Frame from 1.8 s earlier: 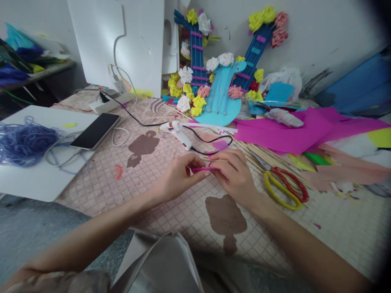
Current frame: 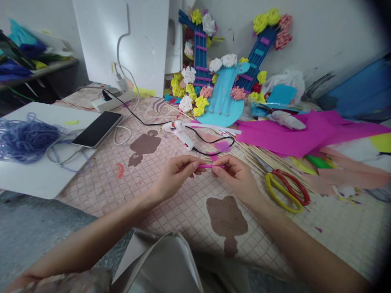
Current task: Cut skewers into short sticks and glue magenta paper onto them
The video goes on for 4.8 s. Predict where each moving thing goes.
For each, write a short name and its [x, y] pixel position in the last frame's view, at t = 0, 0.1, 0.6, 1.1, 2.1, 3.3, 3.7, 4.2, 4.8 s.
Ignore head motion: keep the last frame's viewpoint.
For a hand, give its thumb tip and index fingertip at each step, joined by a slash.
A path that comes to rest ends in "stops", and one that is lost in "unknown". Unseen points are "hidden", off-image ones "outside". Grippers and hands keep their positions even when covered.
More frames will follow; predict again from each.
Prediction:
left hand: [201, 163]/[207, 166] [199, 160]/[206, 167] [203, 168]/[202, 168] [209, 171]/[207, 170] [204, 169]/[201, 170] [201, 169]/[203, 169] [202, 169]/[201, 169] [203, 169]/[201, 169] [204, 171]/[202, 166]
right hand: [213, 168]/[215, 169] [213, 168]/[215, 169] [214, 169]/[214, 169] [212, 170]/[211, 170] [213, 172]/[214, 163] [215, 169]/[215, 167] [214, 173]/[213, 162] [219, 166]/[214, 166] [209, 175]/[210, 175]

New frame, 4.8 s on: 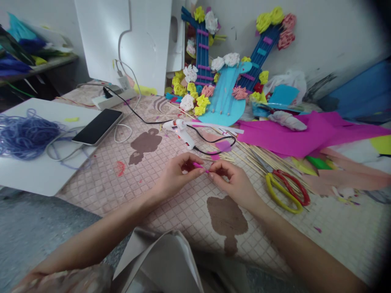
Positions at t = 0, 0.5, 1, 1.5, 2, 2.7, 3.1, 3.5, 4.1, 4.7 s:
short stick wrapped in magenta paper: [203, 168] [202, 165] [206, 165] [210, 160] [209, 164] [208, 168] [208, 175] [208, 171] [210, 168] [210, 168]
left hand: [206, 170]/[203, 165] [194, 154]/[199, 163] [207, 167]/[207, 165] [214, 162]/[213, 161] [211, 159]/[207, 160] [213, 168]/[212, 171] [217, 170]/[212, 177] [218, 172]/[211, 172] stops
right hand: [210, 174]/[211, 174] [213, 174]/[212, 173] [217, 171]/[213, 167] [219, 167]/[216, 164] [219, 167]/[218, 165] [221, 161]/[216, 163] [216, 165]/[217, 169] [224, 161]/[223, 164] [220, 168]/[220, 166] [219, 169]/[220, 167]

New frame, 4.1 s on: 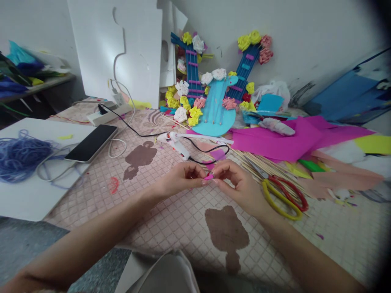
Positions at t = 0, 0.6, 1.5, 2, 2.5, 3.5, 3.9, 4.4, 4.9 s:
short stick wrapped in magenta paper: [205, 179] [205, 179] [205, 179] [205, 180] [206, 180] [200, 178] [163, 166] [143, 158] [143, 155]
white hot glue gun: [175, 142] [175, 142] [175, 142] [175, 142] [175, 142] [175, 142] [175, 142] [169, 140] [178, 150]
left hand: [211, 183]/[206, 181] [210, 183]/[206, 181] [209, 183]/[205, 181] [210, 184]/[206, 182] [211, 185]/[207, 183] [204, 175]/[206, 177] [169, 160]/[170, 161] [148, 152]/[149, 156] [148, 151]/[148, 154]
right hand: [215, 179]/[215, 177] [214, 180]/[215, 178] [213, 180]/[215, 179] [215, 178]/[216, 180] [212, 177]/[212, 180] [219, 168]/[213, 175] [195, 159]/[195, 154] [170, 150]/[172, 149] [177, 162]/[178, 163]

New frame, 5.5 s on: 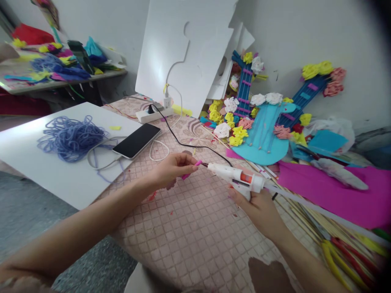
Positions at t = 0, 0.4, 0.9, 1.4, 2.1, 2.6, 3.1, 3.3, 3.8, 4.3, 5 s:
short stick wrapped in magenta paper: [191, 170] [191, 171] [191, 171] [192, 171] [196, 180] [198, 184] [201, 185] [206, 190] [208, 194] [214, 199] [264, 223]
white hot glue gun: [237, 179] [236, 179] [236, 178] [235, 178] [211, 147] [212, 142] stops
left hand: [199, 169]/[196, 170] [200, 169]/[196, 170] [200, 170]/[197, 170] [200, 170]/[197, 169] [205, 180]/[202, 179] [206, 182]/[203, 183] [208, 183]/[206, 185] [212, 186]/[209, 189] [216, 192]/[213, 193] [225, 201]/[220, 198] [284, 227]/[273, 223]
right hand: [230, 190]/[227, 192] [229, 189]/[226, 188] [230, 190]/[231, 197] [229, 189]/[229, 193] [211, 156]/[209, 151] [211, 153]/[213, 144] [223, 171]/[216, 165] [214, 189]/[212, 180] [225, 178]/[219, 181] [233, 186]/[230, 183] [283, 209]/[276, 204]

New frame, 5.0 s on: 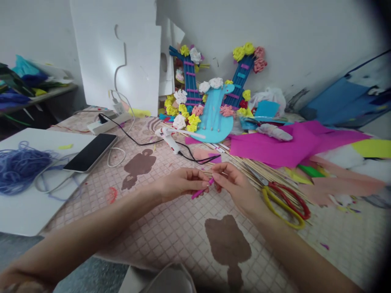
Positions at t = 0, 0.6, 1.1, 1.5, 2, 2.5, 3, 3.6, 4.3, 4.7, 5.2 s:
short stick wrapped in magenta paper: [203, 189] [204, 189] [202, 189] [200, 185] [200, 180] [197, 174] [159, 163] [141, 161] stops
white hot glue gun: [168, 138] [168, 138] [168, 138] [168, 138] [168, 138] [168, 138] [168, 138] [168, 130] [177, 162] stops
left hand: [211, 186]/[210, 186] [212, 184]/[212, 187] [211, 185]/[211, 187] [206, 181]/[206, 180] [202, 174]/[200, 175] [198, 167]/[195, 169] [162, 158]/[159, 162] [141, 153]/[143, 159] [143, 154]/[145, 157] stops
right hand: [214, 173]/[214, 171] [213, 177]/[212, 178] [211, 178]/[210, 174] [218, 171]/[217, 175] [208, 186]/[203, 175] [212, 184]/[204, 176] [182, 153]/[182, 148] [166, 142]/[169, 145] [173, 176]/[179, 179] [172, 177]/[180, 185] [172, 177]/[179, 182]

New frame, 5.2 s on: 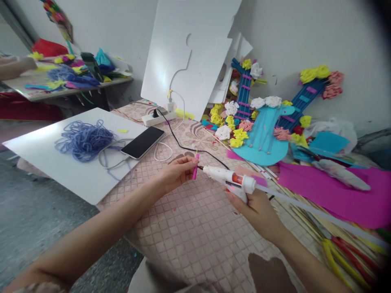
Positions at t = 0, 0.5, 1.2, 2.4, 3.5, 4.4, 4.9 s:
short stick wrapped in magenta paper: [195, 167] [196, 167] [195, 168] [192, 163] [214, 177] [231, 180] [237, 181]
white hot glue gun: [230, 179] [231, 180] [229, 186] [228, 152] [216, 146] stops
left hand: [201, 161]/[197, 164] [201, 161]/[197, 164] [201, 161]/[195, 164] [195, 156]/[195, 159] [213, 170]/[211, 171] [229, 174]/[228, 175] [234, 176]/[235, 177]
right hand: [228, 193]/[230, 200] [228, 193]/[230, 201] [227, 200]/[223, 196] [223, 160]/[222, 160] [225, 187]/[215, 170] [261, 212]/[253, 187] [261, 216]/[259, 191]

